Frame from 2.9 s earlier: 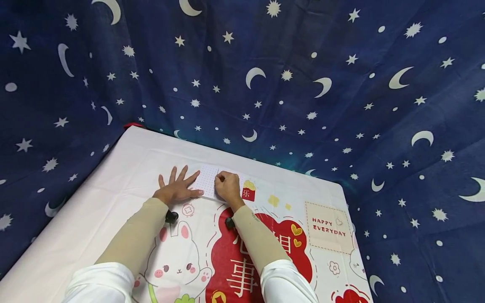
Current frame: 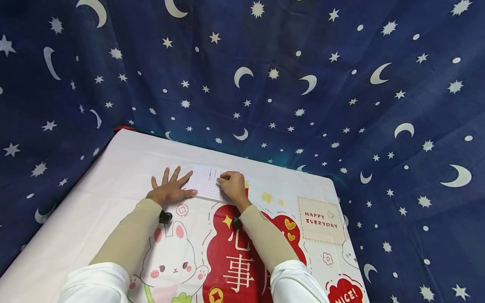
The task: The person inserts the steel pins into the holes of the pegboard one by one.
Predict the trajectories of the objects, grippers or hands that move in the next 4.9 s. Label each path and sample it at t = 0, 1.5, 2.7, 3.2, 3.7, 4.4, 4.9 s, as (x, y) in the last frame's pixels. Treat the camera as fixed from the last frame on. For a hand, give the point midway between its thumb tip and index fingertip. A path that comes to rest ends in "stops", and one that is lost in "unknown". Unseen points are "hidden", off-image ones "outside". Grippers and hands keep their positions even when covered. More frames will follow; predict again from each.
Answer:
thin steel pin: hidden (264, 199) (245, 185) (225, 178) (218, 178) (215, 177) (214, 177)
right hand: (219, 178) (264, 206) (247, 185) (227, 175) (220, 175) (216, 176) (214, 178)

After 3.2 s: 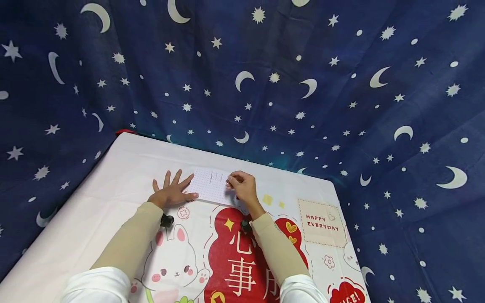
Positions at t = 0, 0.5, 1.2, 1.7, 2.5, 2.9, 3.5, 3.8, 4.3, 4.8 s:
thin steel pin: (227, 180) (219, 180) (216, 179) stops
right hand: (229, 178) (221, 177) (217, 178) (215, 180) (214, 182) (214, 181) (228, 184) (250, 194) (255, 209) (258, 207)

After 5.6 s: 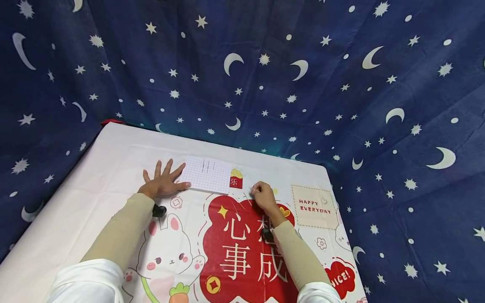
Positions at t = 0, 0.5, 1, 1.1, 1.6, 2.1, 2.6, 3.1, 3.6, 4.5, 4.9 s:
thin steel pin: (252, 189) (244, 178) (227, 172) (223, 172) (216, 168) (215, 169) stops
right hand: (253, 191) (246, 178) (228, 172) (225, 171) (218, 166) (216, 167) (214, 169) stops

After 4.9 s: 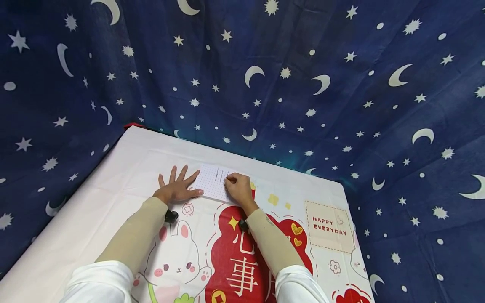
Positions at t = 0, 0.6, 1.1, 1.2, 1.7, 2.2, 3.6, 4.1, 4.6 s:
thin steel pin: hidden hidden hidden hidden (259, 210) (257, 208) (252, 198) (236, 187) (222, 179)
right hand: (226, 179) (239, 183) (258, 209) (262, 211) (260, 211) (261, 211) (252, 200) (237, 186) (223, 177)

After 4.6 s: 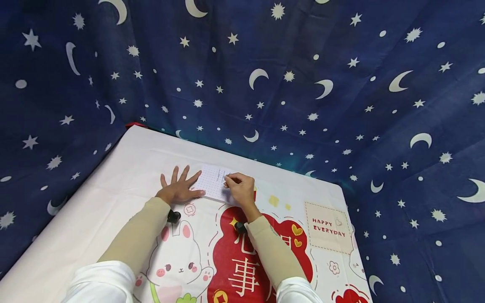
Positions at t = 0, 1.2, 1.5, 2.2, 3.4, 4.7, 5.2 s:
right hand: (225, 178) (216, 181) (216, 182) (215, 183) (216, 183) (263, 201) (260, 213)

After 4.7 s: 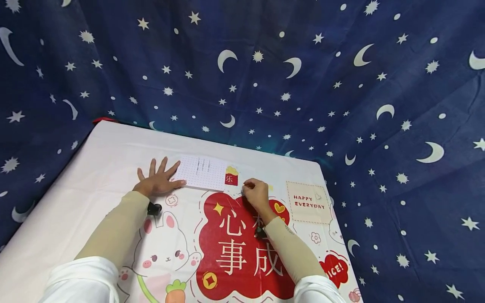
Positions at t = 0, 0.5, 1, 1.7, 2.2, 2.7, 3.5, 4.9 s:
thin steel pin: hidden (241, 197) (241, 194) (230, 179) (218, 172) (209, 170) (201, 171) (201, 173)
right hand: (244, 185) (241, 198) (243, 196) (231, 180) (220, 172) (209, 170) (201, 171) (201, 172)

